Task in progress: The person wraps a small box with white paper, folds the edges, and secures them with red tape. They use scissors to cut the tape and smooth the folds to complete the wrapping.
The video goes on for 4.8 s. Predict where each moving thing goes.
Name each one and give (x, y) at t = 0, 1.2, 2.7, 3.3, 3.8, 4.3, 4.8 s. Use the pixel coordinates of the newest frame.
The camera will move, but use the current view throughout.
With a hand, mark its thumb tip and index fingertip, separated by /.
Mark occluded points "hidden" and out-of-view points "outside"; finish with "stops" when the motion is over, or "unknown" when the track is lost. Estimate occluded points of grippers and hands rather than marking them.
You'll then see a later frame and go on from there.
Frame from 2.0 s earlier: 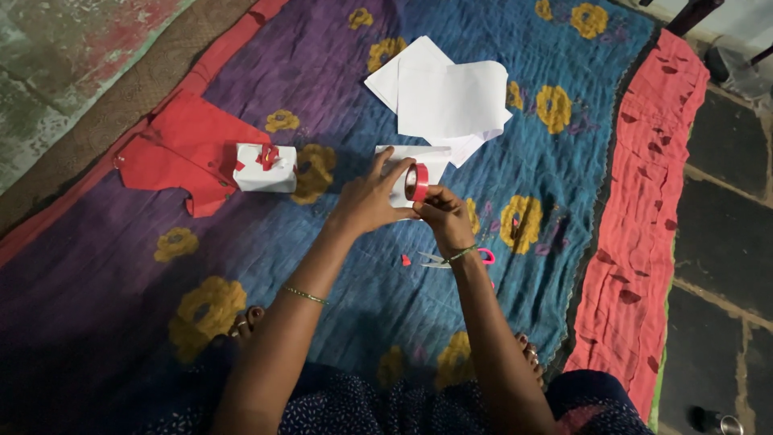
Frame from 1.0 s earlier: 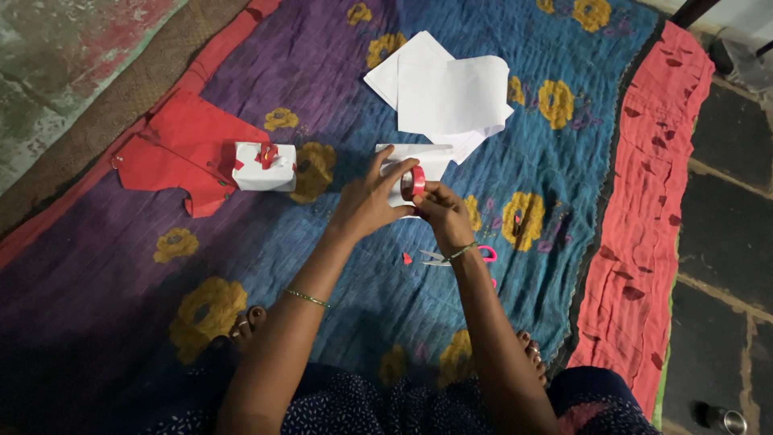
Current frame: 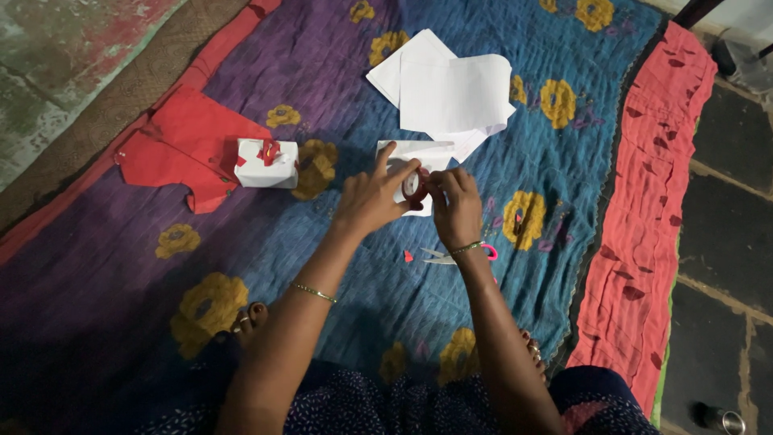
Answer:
flat box in white wrapping paper: (409, 173) (408, 184) stops
red tape roll: (415, 186) (416, 206) (411, 197) stops
left hand: (419, 212)/(415, 161) (399, 175)/(404, 164) (399, 188)/(404, 173) (404, 190)/(404, 177) (399, 192)/(409, 175) (396, 185)/(404, 168) (395, 179)/(401, 167)
right hand: (429, 185)/(431, 180) (428, 194)/(431, 189) (416, 171)/(417, 165) (413, 175)/(425, 160) (435, 162)/(451, 165) (411, 193)/(407, 203) (408, 198)/(404, 208)

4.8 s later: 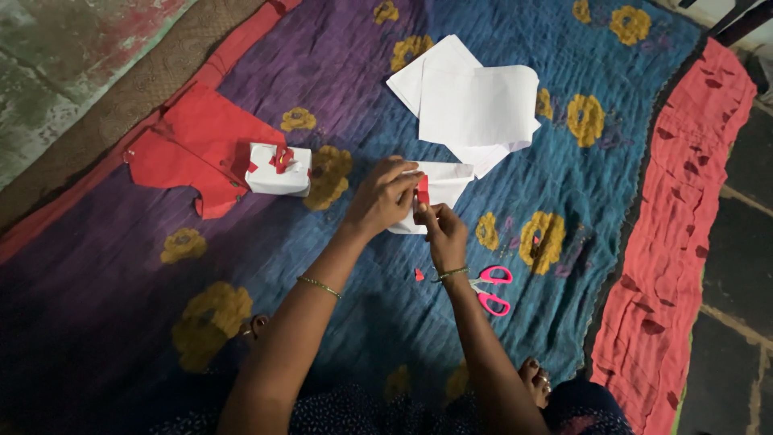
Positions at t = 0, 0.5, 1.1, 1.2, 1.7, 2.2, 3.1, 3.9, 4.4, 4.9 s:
red tape roll: (422, 204) (419, 205) (422, 200) (420, 200) (418, 189) (419, 191) (423, 195) stops
pink-handled scissors: (472, 284) (472, 284) (472, 284) (472, 284) (472, 279) (560, 209) (482, 192) (481, 186) (477, 185) (475, 186)
left hand: (413, 186)/(419, 174) (423, 180)/(418, 170) (415, 175)/(422, 168) (422, 180)/(421, 166) (428, 206)/(419, 160) (428, 210)/(418, 162) (430, 216)/(423, 169) (430, 220)/(424, 171) stops
right hand: (424, 205)/(419, 215) (421, 218)/(417, 215) (459, 222)/(463, 219) (478, 253)/(477, 241) (481, 292)/(480, 263) (551, 230)/(546, 200) (484, 214)/(473, 199) (489, 212)/(479, 193) (481, 211)/(475, 191) (474, 209)/(471, 191)

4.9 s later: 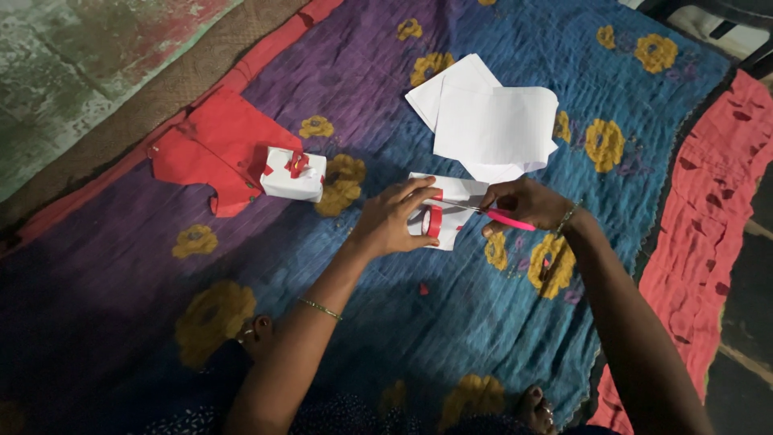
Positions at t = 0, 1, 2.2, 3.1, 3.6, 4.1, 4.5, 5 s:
red tape roll: (431, 221) (426, 220) (431, 280) stops
pink-handled scissors: (484, 211) (468, 317) stops
left hand: (435, 244)/(436, 192) (438, 239)/(437, 188) (429, 192)/(438, 182) (426, 190)/(436, 173) (444, 196)/(438, 177) (448, 200)/(457, 168) (450, 205)/(463, 178) (464, 209)/(481, 185)
right hand: (483, 234)/(481, 215) (438, 222)/(439, 227) (445, 194)/(448, 187) (463, 207)/(488, 176) (454, 222)/(475, 194) (454, 220)/(476, 196) (449, 214)/(476, 188) (462, 217)/(482, 190)

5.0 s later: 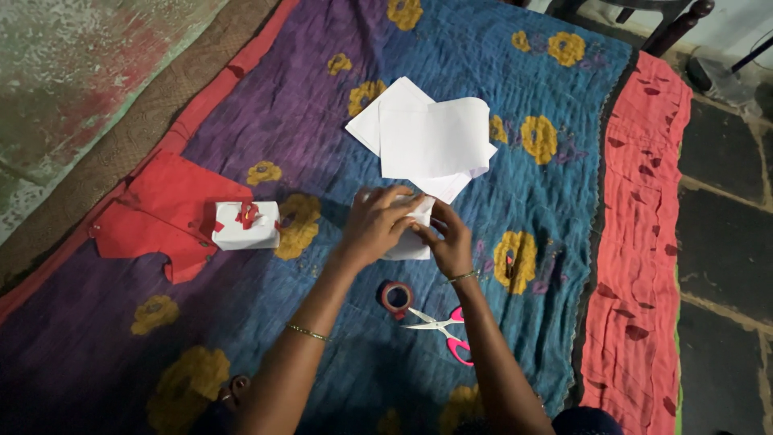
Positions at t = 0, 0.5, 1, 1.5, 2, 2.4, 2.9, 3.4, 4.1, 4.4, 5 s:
flat box in white wrapping paper: (405, 227) (407, 227) (409, 225) (410, 227) (410, 227) (412, 226) (410, 224) (430, 216) (400, 224) (387, 225) (396, 223)
left hand: (413, 220)/(424, 195) (421, 226)/(437, 204) (434, 234)/(447, 213) (435, 227)/(443, 225) (432, 222)/(438, 214) (393, 219)/(386, 184) (397, 220)/(390, 183) (409, 240)/(397, 210) (385, 211)/(378, 212) (383, 196)/(379, 208) (374, 196)/(375, 185)
right hand: (415, 228)/(429, 198) (426, 227)/(443, 197) (453, 222)/(458, 198) (451, 204)/(453, 217) (452, 204)/(455, 215) (458, 199)/(458, 210) (423, 224)/(420, 189) (460, 188)/(464, 175) (429, 219)/(441, 201) (393, 252)/(399, 205) (393, 219)/(402, 187)

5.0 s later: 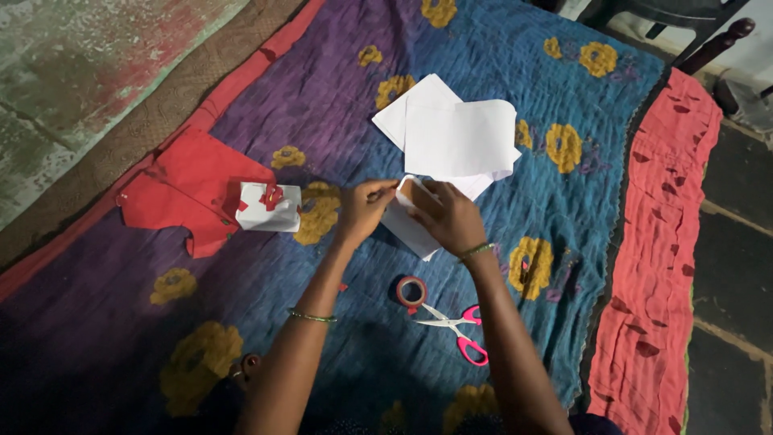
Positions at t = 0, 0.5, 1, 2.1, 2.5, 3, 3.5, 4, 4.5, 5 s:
left hand: (395, 190)/(396, 179) (397, 185)/(395, 184) (393, 198)/(396, 175) (416, 199)/(407, 160) (424, 216)/(416, 174) (426, 213)/(419, 191) (423, 211)/(421, 198) (424, 207)/(421, 199) (428, 228)/(424, 175) (428, 224)/(431, 207)
right hand: (412, 213)/(424, 182) (404, 189)/(403, 169) (402, 182)/(404, 173) (441, 228)/(453, 200) (452, 214)/(455, 192) (447, 211)/(449, 199) (440, 220)/(444, 203) (437, 213)/(438, 204) (439, 210)/(439, 205) (437, 227)/(445, 199)

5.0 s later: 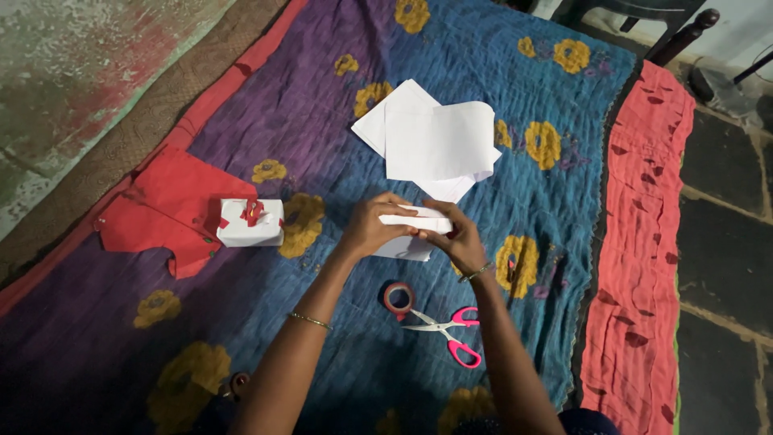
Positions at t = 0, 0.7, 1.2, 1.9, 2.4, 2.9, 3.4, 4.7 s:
left hand: (412, 232)/(415, 214) (412, 227)/(409, 222) (411, 229)/(409, 222) (412, 221)/(411, 214) (412, 222)/(410, 212) (412, 222)/(408, 215) (379, 218)/(376, 197) (361, 206)/(358, 194)
right hand: (421, 234)/(429, 206) (420, 235)/(421, 223) (424, 226)/(428, 222) (423, 223)/(426, 217) (424, 224)/(426, 217) (419, 224)/(422, 213) (418, 222)/(417, 215) (417, 221)/(416, 214)

